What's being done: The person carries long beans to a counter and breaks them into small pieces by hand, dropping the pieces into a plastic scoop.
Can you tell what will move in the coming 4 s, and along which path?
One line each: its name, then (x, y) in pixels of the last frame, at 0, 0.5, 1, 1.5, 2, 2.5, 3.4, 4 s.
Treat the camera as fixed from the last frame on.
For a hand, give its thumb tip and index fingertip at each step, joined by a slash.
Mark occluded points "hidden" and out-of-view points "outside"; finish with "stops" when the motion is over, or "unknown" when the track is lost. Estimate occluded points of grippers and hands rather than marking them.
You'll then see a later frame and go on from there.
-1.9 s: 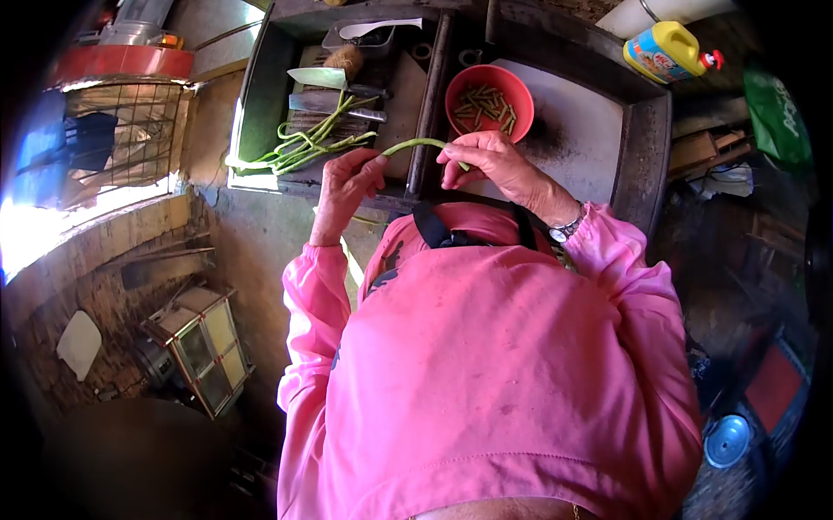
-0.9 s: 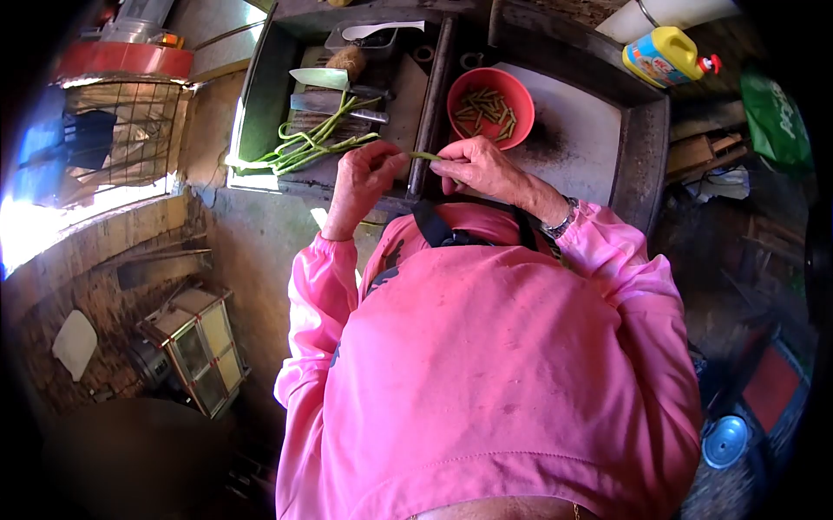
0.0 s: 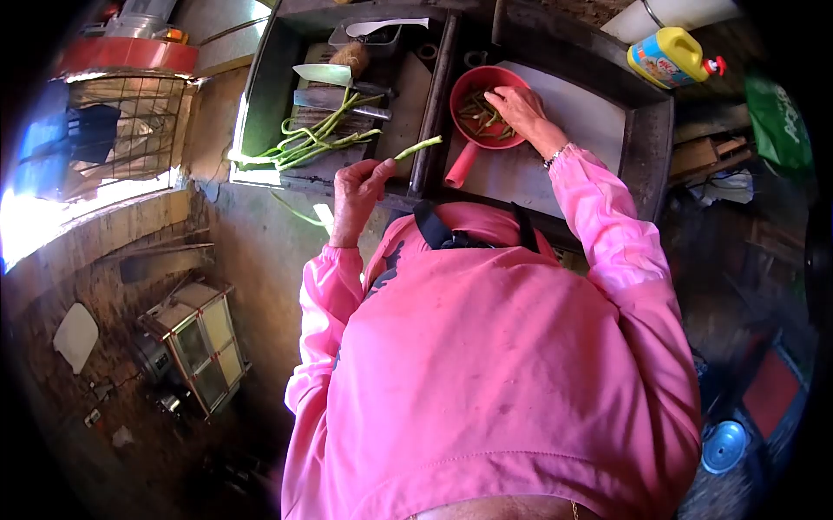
long green bean: (400, 156) (420, 162) (395, 172) (392, 184) (381, 188) (374, 167) (390, 174) (389, 164)
left hand: (391, 163)/(391, 177) (416, 166)/(407, 167) (389, 178)/(385, 181) (384, 192)/(379, 189) (370, 199)/(362, 191) (369, 182)/(359, 174) (380, 186)/(375, 174) (384, 179)/(375, 173)
right hand: (486, 92)/(493, 98) (443, 171)/(450, 183) (529, 90)/(513, 89) (468, 105)/(449, 142) (452, 153)/(446, 193) (467, 134)/(448, 156) (437, 159)/(435, 156) (446, 138)/(435, 153)

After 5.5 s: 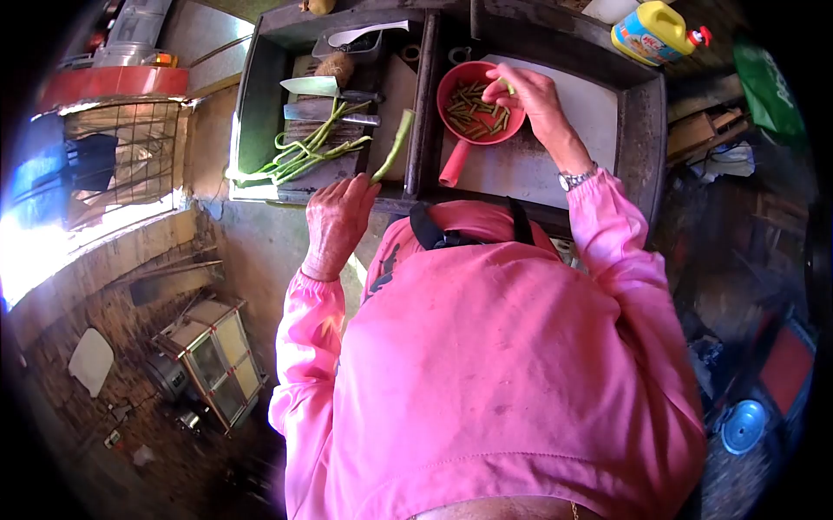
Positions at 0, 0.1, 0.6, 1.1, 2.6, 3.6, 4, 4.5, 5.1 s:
long green bean: (379, 175) (386, 175) (395, 164) (394, 144) (408, 143) (400, 168) (394, 168) (396, 183) (413, 177)
left hand: (380, 187)/(368, 184) (381, 188)/(371, 181) (383, 176)/(378, 160) (390, 164)/(379, 164) (383, 184)/(384, 174) (372, 180)/(367, 178) (386, 186)/(390, 178) (392, 201)/(397, 203) (403, 189)/(398, 180)
right hand: (501, 67)/(489, 79) (482, 81)/(485, 90) (432, 159)/(439, 169) (481, 84)/(464, 94) (464, 102)/(446, 117) (431, 176)/(442, 186) (438, 141)/(428, 162) (502, 52)/(476, 65) (432, 182)/(437, 180)

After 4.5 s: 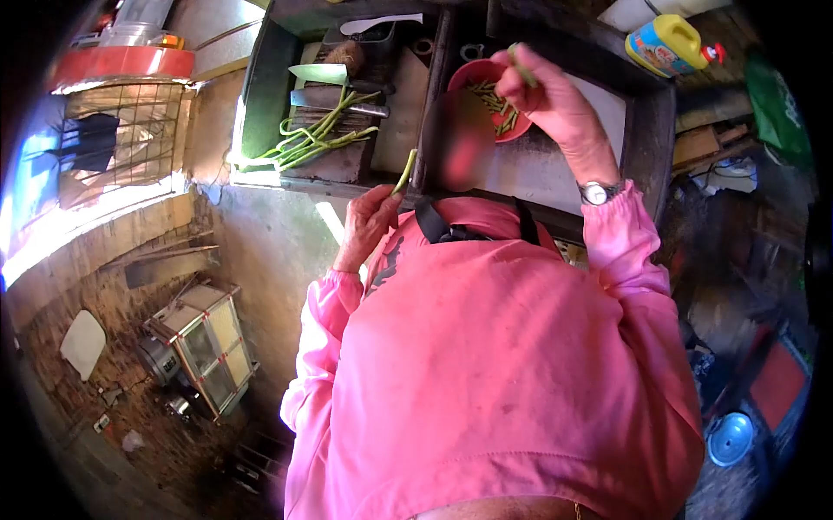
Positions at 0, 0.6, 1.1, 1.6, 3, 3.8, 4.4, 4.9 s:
long green bean: (404, 175) (422, 171) (415, 156) (424, 160) (395, 141) (431, 154) (497, 107) hidden
left hand: (399, 194)/(403, 196) (411, 182)/(407, 173) (404, 173)/(401, 169) (416, 171)/(413, 163) (381, 149)/(392, 166) (417, 167)/(426, 178) (413, 147)/(419, 155) (431, 170)/(423, 175)
right hand: (523, 52)/(496, 63) (442, 177)/(446, 175) (450, 140)/(438, 155) (429, 149)/(436, 163) (519, 67)/(499, 69) (436, 147)/(430, 146) (497, 101)/(495, 104) (511, 123)/(513, 136)

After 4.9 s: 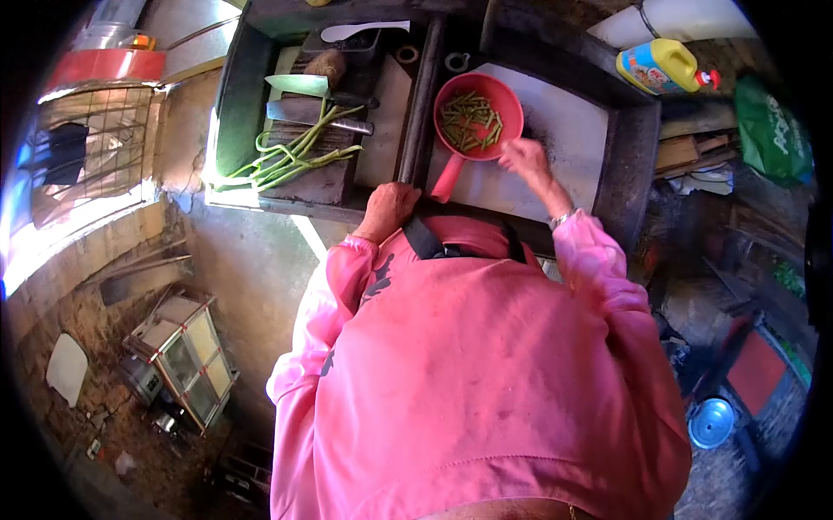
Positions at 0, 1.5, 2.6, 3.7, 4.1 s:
long green bean: hidden (264, 158) (364, 236) (411, 278) (412, 270)
red plastic scoop: (478, 117) (472, 120) (478, 155) stops
left hand: (419, 194)/(411, 198) (260, 175)/(262, 164) (319, 261)/(332, 252) (399, 273)/(395, 251) (393, 250)/(389, 248)
right hand: (501, 144)/(501, 156) (502, 159)/(499, 158) (432, 180)/(410, 179) (414, 241)/(394, 218) (405, 249)/(389, 231)

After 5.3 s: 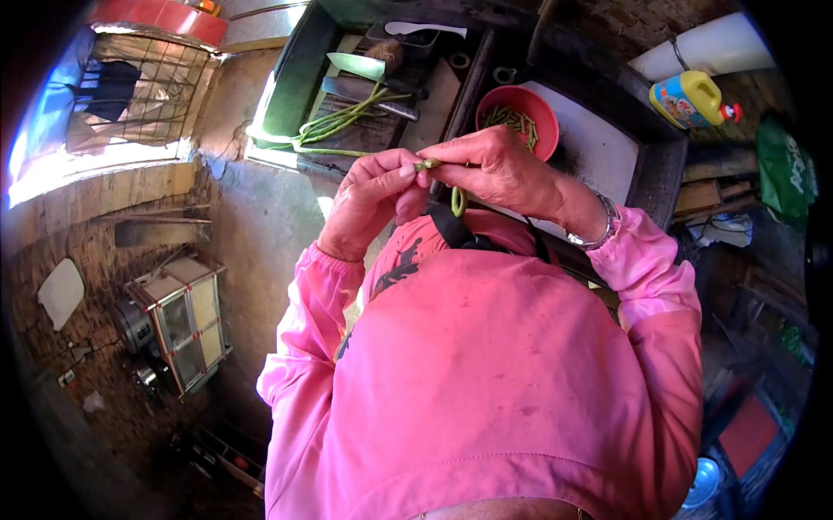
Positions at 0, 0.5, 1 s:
long green bean: (457, 198) (469, 167) (473, 159)
left hand: (409, 163)/(421, 181) (405, 139)/(406, 131) (431, 147)/(433, 144)
right hand: (436, 175)/(425, 162) (495, 111)/(476, 102) (517, 102)/(495, 95)

